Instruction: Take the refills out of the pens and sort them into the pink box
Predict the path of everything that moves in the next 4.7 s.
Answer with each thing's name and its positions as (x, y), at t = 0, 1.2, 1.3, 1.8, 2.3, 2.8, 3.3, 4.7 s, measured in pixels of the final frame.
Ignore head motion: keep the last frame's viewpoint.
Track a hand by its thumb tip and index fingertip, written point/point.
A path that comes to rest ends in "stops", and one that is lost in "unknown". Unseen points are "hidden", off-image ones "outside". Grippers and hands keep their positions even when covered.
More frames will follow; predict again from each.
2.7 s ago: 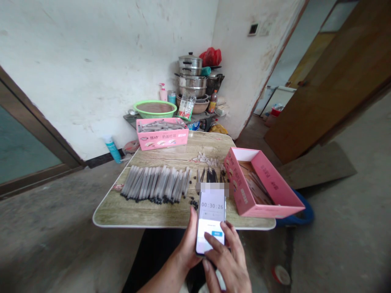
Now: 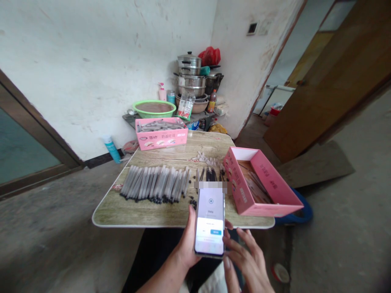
smartphone: (210, 221) (210, 220) (210, 219) (211, 220) (211, 221) (211, 221) (211, 222) (222, 231)
left hand: (193, 205)/(225, 211) (192, 204)/(222, 207) (192, 204)/(222, 207) (193, 205)/(224, 210) (193, 205)/(226, 214) (193, 206)/(226, 213) (192, 206)/(225, 211) (207, 222)/(235, 227)
right hand: (230, 258)/(224, 257) (225, 255)/(221, 253) (224, 255)/(219, 251) (221, 253)/(215, 245) (221, 252)/(216, 244) (222, 253)/(217, 245) (229, 253)/(224, 244) (218, 259)/(245, 232)

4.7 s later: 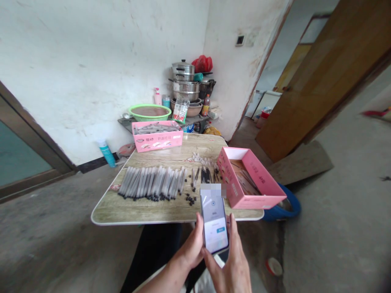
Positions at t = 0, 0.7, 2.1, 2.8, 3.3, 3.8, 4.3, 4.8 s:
left hand: (202, 213)/(226, 216) (197, 210)/(225, 218) (243, 269)/(243, 243) unknown
right hand: (212, 245)/(234, 219) (221, 241)/(237, 218) unknown

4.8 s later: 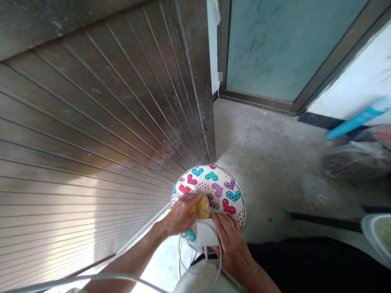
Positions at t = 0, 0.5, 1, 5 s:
yellow power socket: (199, 208) (198, 201) (192, 194) hidden
white charger with cable: (207, 233) (207, 226) (204, 215) hidden
left hand: (200, 215)/(208, 196) (194, 207)/(207, 192) (172, 190)/(178, 177) outside
right hand: (211, 243)/(212, 218) (210, 237)/(213, 212) (210, 221)/(209, 200) outside

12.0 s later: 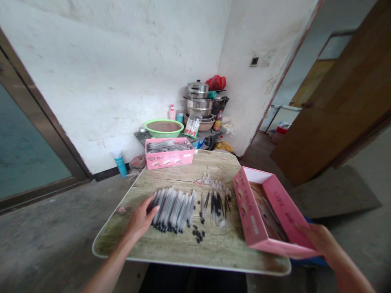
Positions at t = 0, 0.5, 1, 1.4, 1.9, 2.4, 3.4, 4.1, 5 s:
large pink cardboard box with brown bottom: (272, 213) (251, 206) (228, 198) (215, 197) (160, 191) (105, 184) (133, 203) (133, 202) (137, 196)
left hand: (157, 205)/(155, 196) (157, 202)/(152, 191) (193, 206)/(188, 192) (200, 204)/(195, 189) unknown

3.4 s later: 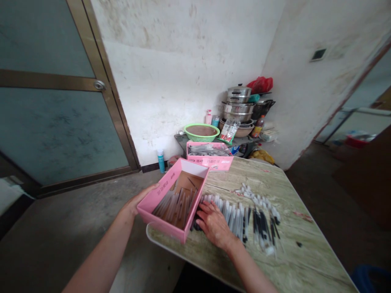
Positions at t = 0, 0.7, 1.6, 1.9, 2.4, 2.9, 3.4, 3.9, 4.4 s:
bunch of clear pens with black tips: (219, 216) (219, 218) (224, 220) (224, 220) (224, 220) (226, 220) (226, 220) (222, 219) (222, 219)
left hand: (160, 185)/(165, 192) (164, 181)/(165, 178) (161, 180)/(167, 175) (198, 205)/(201, 195) (213, 227)/(203, 208) (217, 221)/(208, 204) (220, 219)/(217, 203) (178, 201)/(174, 203) (181, 204)/(177, 201)
right hand: (198, 220)/(195, 215) (231, 234)/(226, 224) (264, 254)/(258, 245) (259, 241)/(253, 231) (250, 228)/(246, 223) (247, 228)/(246, 221) (249, 226)/(248, 223) stops

